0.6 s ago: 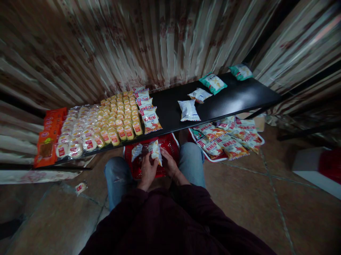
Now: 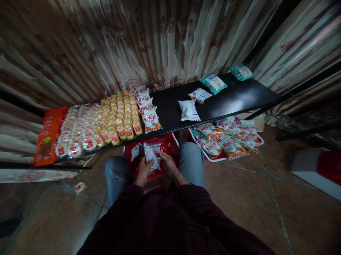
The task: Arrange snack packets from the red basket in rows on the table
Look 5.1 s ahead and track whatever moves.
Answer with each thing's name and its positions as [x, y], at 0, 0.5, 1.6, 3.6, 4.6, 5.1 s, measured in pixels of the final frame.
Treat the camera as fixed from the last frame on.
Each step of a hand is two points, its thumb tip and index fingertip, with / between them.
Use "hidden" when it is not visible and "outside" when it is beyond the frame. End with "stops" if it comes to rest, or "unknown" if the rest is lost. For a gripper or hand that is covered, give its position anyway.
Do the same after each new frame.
white snack packet with red print and striped edges: [151, 157] [152, 156] [152, 154] [172, 105] [163, 89] [160, 89]
left hand: [155, 159]/[151, 156] [152, 161]/[151, 158] [152, 161]/[150, 155] [169, 121]/[169, 111] [169, 96]/[167, 95] unknown
right hand: [160, 154]/[156, 152] [159, 155]/[158, 152] [157, 156]/[156, 153] [179, 112]/[179, 108] unknown

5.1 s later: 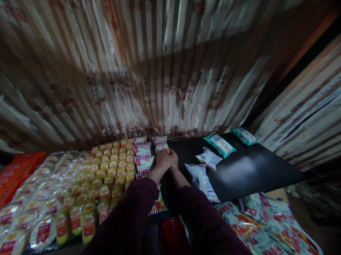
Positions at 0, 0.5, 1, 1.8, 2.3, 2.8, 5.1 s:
white snack packet with red print and striped edges: [161, 145] [156, 141] [155, 141] [155, 141] stops
right hand: [166, 150]/[165, 149] [162, 145]/[162, 143] [160, 146]/[160, 144] [160, 149]/[160, 142] [165, 155]/[167, 148] [170, 183]/[167, 173] outside

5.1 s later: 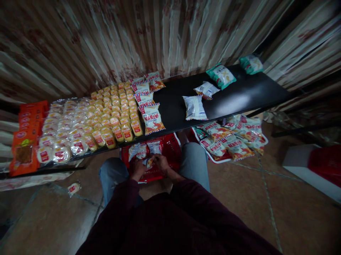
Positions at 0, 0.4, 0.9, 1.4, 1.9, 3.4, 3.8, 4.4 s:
left hand: [144, 165]/[143, 162] [149, 165]/[149, 161] [146, 159]/[144, 155] [146, 162]/[144, 162] [143, 160]/[141, 157] [147, 157]/[146, 156] [149, 159]/[145, 154] [152, 158]/[147, 152]
right hand: [152, 159]/[151, 161] [159, 152]/[157, 153] [162, 152]/[161, 152] [165, 156]/[162, 156] [161, 158]/[160, 153] [154, 156]/[151, 157] [154, 155]/[153, 154] [155, 154]/[151, 156]

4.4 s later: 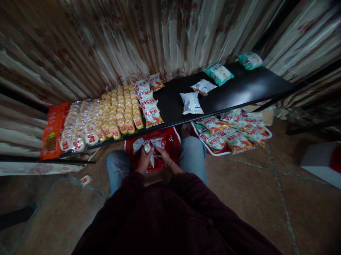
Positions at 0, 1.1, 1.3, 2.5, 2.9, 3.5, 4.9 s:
white snack packet with red print and striped edges: [149, 153] [149, 151] [149, 150] [157, 151] [162, 147] [171, 137] [170, 89]
left hand: [153, 149]/[149, 145] [144, 150]/[147, 149] [147, 150]/[147, 147] [156, 155]/[152, 151] [159, 153]/[156, 148] [168, 145]/[164, 138] [169, 106]/[165, 98]
right hand: [155, 146]/[153, 149] [152, 152]/[152, 149] [152, 150]/[151, 151] [161, 148]/[160, 147] [168, 148]/[169, 143] [178, 142]/[182, 135] unknown

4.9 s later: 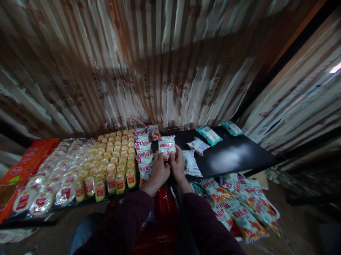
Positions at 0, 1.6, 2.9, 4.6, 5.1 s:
white snack packet with red print and striped edges: [167, 147] [157, 140] [157, 143] stops
white snack packet with red print and striped edges: [191, 163] [191, 163] [191, 163] [161, 209] [149, 249]
left hand: [165, 165]/[162, 153] [167, 147]/[168, 145] [171, 157]/[170, 155] [155, 232]/[154, 215] outside/[135, 242]

